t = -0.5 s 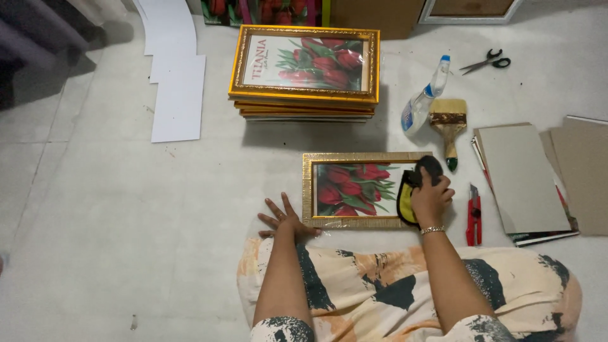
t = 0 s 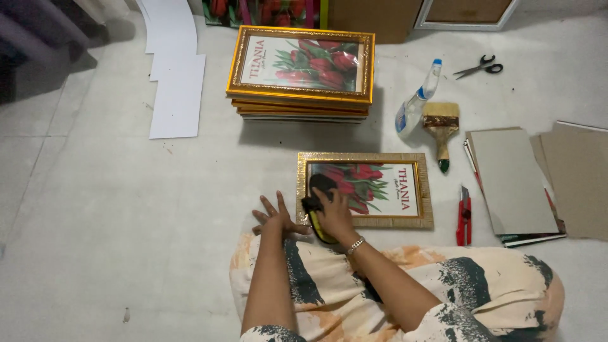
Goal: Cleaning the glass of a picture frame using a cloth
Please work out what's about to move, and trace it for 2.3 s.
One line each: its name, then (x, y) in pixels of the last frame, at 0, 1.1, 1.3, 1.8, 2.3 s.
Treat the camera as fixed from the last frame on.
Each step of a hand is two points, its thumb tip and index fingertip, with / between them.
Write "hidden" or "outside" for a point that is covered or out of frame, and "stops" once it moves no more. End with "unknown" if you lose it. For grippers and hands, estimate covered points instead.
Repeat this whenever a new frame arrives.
black and yellow cloth: (321, 207) (309, 192) (308, 186) (310, 207) (334, 198)
left hand: (310, 232)/(277, 192) (321, 191)/(316, 172) (326, 183)/(317, 163) (323, 212)/(324, 191) (350, 202)/(353, 184)
right hand: (319, 214)/(314, 188) (383, 220)/(381, 210) (383, 218)/(382, 206) (409, 192)/(418, 180) (409, 194)/(419, 182)

